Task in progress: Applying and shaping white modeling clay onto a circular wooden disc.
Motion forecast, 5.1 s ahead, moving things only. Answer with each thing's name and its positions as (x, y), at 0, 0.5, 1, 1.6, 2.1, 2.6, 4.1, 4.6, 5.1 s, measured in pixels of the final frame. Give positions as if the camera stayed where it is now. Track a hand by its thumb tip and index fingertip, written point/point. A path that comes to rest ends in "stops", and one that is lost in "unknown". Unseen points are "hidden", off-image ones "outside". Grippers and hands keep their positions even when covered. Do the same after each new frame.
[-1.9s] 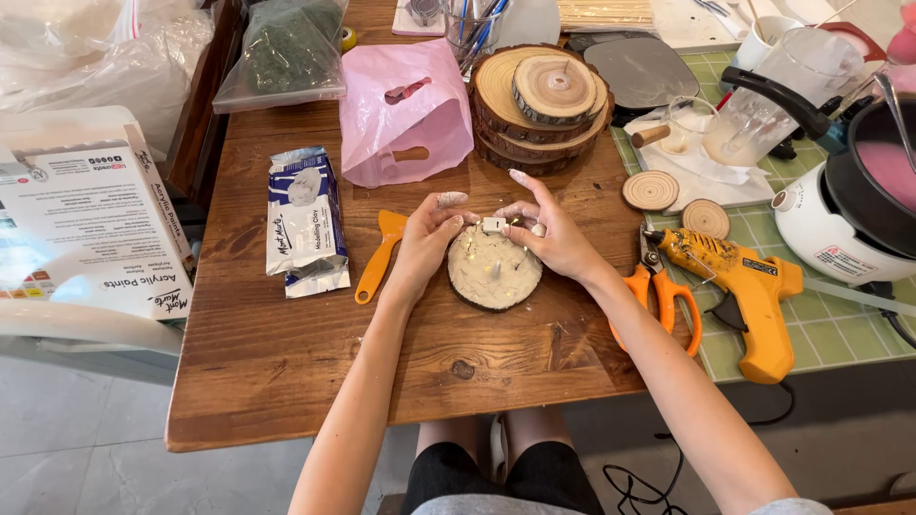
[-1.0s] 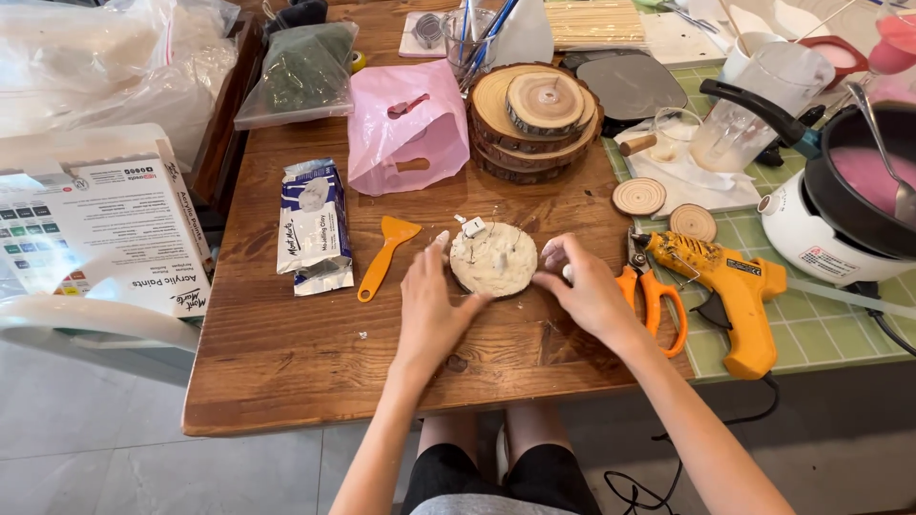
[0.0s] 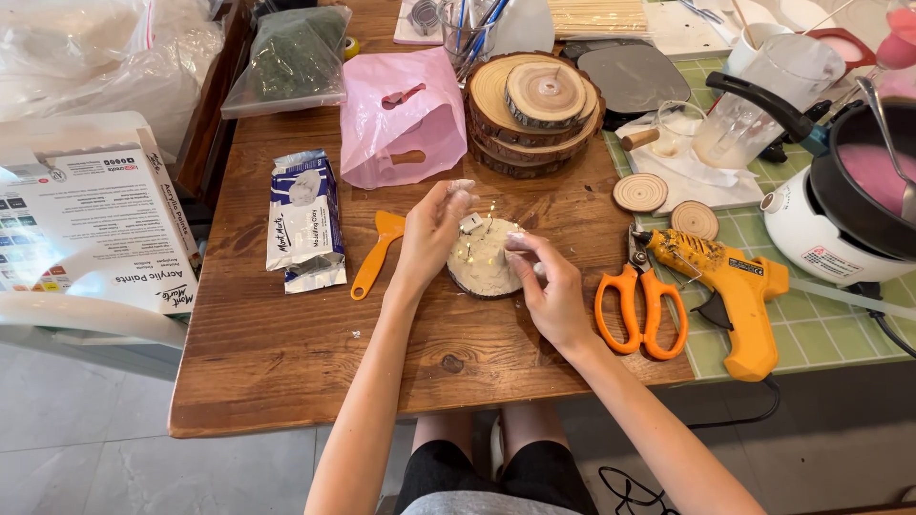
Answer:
left hand: (465, 196)/(471, 184) (487, 245)/(484, 234) (495, 245)/(491, 235) (497, 245)/(489, 235) (485, 255)/(491, 243) (487, 257)/(486, 242) (490, 267)/(488, 264) (491, 266)/(490, 256) (487, 262)/(496, 248)

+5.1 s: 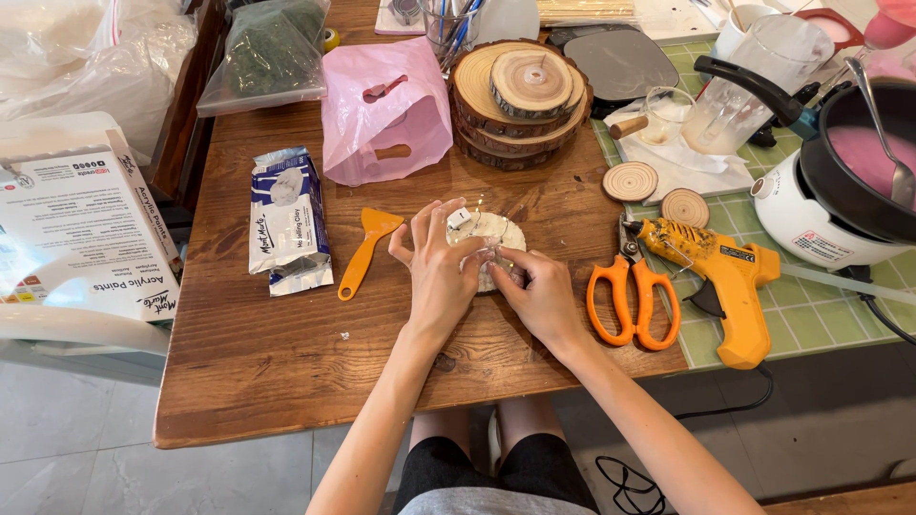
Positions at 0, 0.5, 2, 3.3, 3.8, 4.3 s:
small lump of white modeling clay: hidden hidden hidden (558, 270) (525, 284) (526, 287)
left hand: (477, 259)/(486, 245) (468, 257)/(483, 242) (480, 307)/(482, 279) (464, 300)/(430, 219) (433, 295)/(442, 267) (432, 287)/(439, 262)
right hand: (492, 270)/(499, 248) (490, 270)/(500, 247) (517, 296)/(505, 261) (568, 268)/(558, 273) (524, 296)/(511, 274) (539, 295)/(523, 277)

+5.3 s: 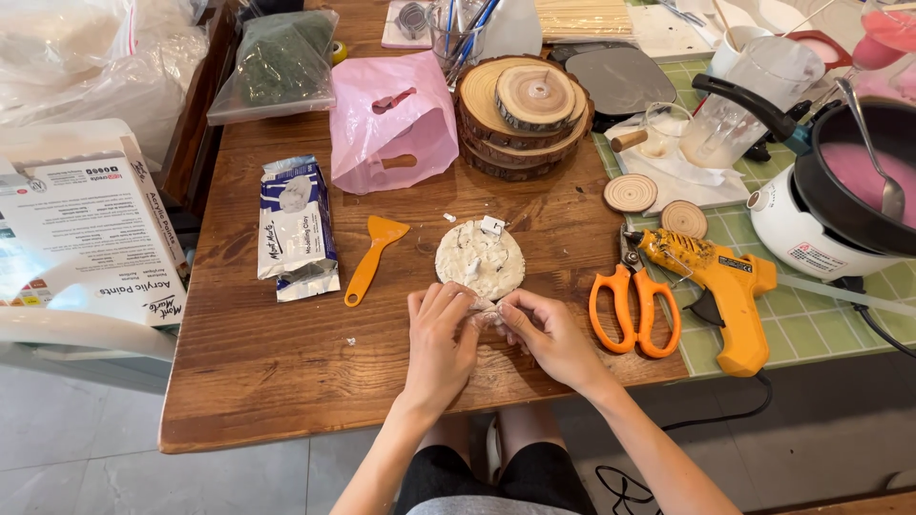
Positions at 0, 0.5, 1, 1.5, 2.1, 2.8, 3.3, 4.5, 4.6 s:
small lump of white modeling clay: (484, 305) (399, 201) (424, 205) (424, 205) (426, 206) (425, 205) (427, 206) (495, 335) (496, 334)
left hand: (476, 316)/(476, 308) (400, 205)/(405, 204) (417, 208)/(424, 206) (418, 210)/(425, 207) (419, 210)/(425, 208) (418, 209)/(426, 206) (418, 211)/(424, 208) (489, 346)/(494, 337) (487, 343)/(493, 333)
right hand: (501, 311)/(499, 324) (530, 217)/(542, 180) (499, 215)/(519, 175) (497, 215)/(518, 173) (496, 217)/(526, 170) (500, 214)/(524, 175) (496, 215)/(519, 173) (506, 344)/(498, 338) (506, 343)/(498, 338)

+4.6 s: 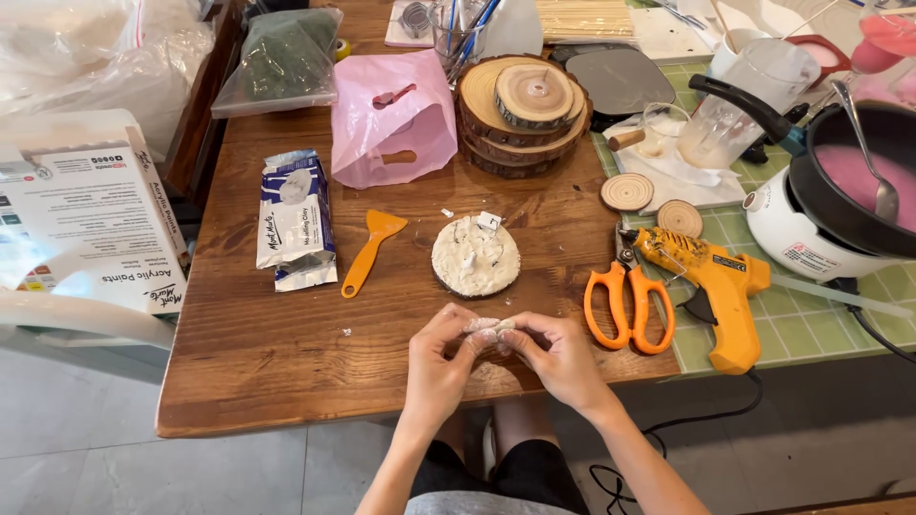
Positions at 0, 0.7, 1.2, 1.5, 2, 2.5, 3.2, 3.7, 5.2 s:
small lump of white modeling clay: (494, 326) (500, 302) (515, 273) (516, 274) (507, 293) (504, 274) (512, 270) (517, 260) (503, 273)
left hand: (485, 335)/(492, 325) (479, 312)/(481, 303) (462, 305)/(466, 288) (459, 300)/(463, 288) (495, 308)/(491, 290) (482, 271)/(487, 260) (486, 276)/(492, 267) (496, 263)/(485, 255) (436, 233)/(434, 233)
right hand: (504, 336)/(496, 331) (509, 311)/(496, 302) (522, 279)/(511, 271) (520, 278)/(511, 268) (516, 301)/(510, 278) (509, 283)/(514, 274) (512, 278)/(510, 275) (521, 270)/(517, 266) (492, 281)/(503, 280)

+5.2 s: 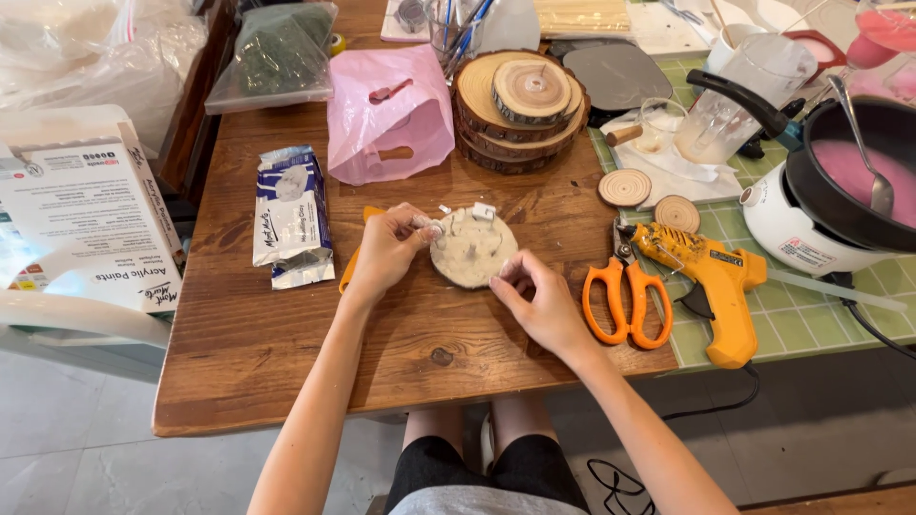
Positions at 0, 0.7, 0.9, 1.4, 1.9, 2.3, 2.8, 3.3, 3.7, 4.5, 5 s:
small lump of white modeling clay: (504, 272) (503, 255) (501, 252) (509, 243) (501, 247) (501, 244) hidden hidden hidden hidden hidden
left hand: (436, 231)/(435, 232) (489, 262)/(488, 251) (481, 259)/(487, 243) (478, 255)/(485, 239) (476, 256)/(483, 240) (475, 257)/(479, 240) (478, 259)/(483, 246) (471, 258)/(473, 239) (490, 272)/(484, 255) (491, 254)/(484, 245) (489, 248)/(476, 237)
right hand: (493, 280)/(503, 279) (511, 260)/(513, 251) (509, 258)/(515, 250) (508, 252)/(515, 237) (501, 256)/(507, 235) (500, 258)/(502, 238) (508, 253)/(505, 239) (508, 250)/(501, 240) (508, 250)/(503, 241) (503, 254)/(497, 239) (504, 253)/(503, 245)

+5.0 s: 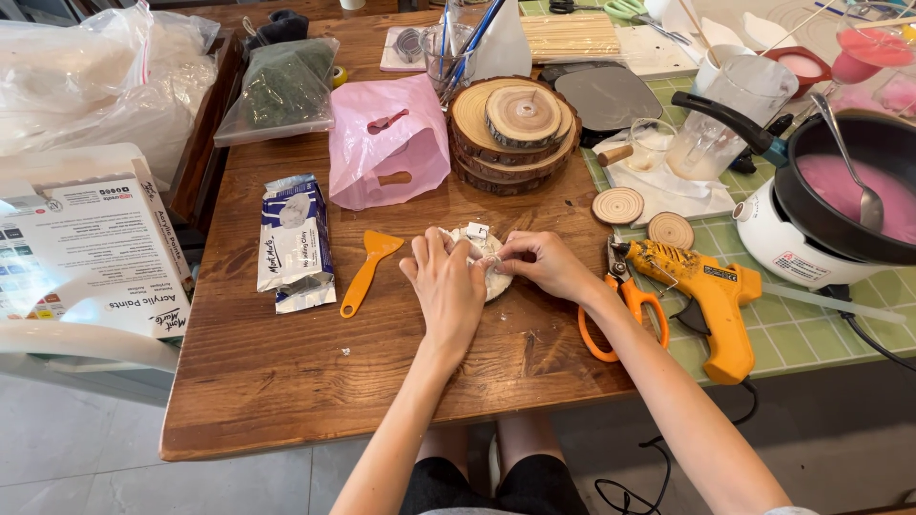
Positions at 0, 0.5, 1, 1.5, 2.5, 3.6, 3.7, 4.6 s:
left hand: (482, 266)/(469, 256) (488, 273)/(475, 265) (495, 272)/(476, 256) (494, 257)/(479, 252) (481, 259)/(482, 232) (475, 263)/(486, 251) (475, 263)/(486, 250) (464, 259)/(467, 243)
right hand: (497, 271)/(496, 262) (504, 262)/(495, 251) (505, 259)/(493, 251) (500, 261)/(491, 249) (501, 252)/(491, 248) (497, 260)/(493, 251) stops

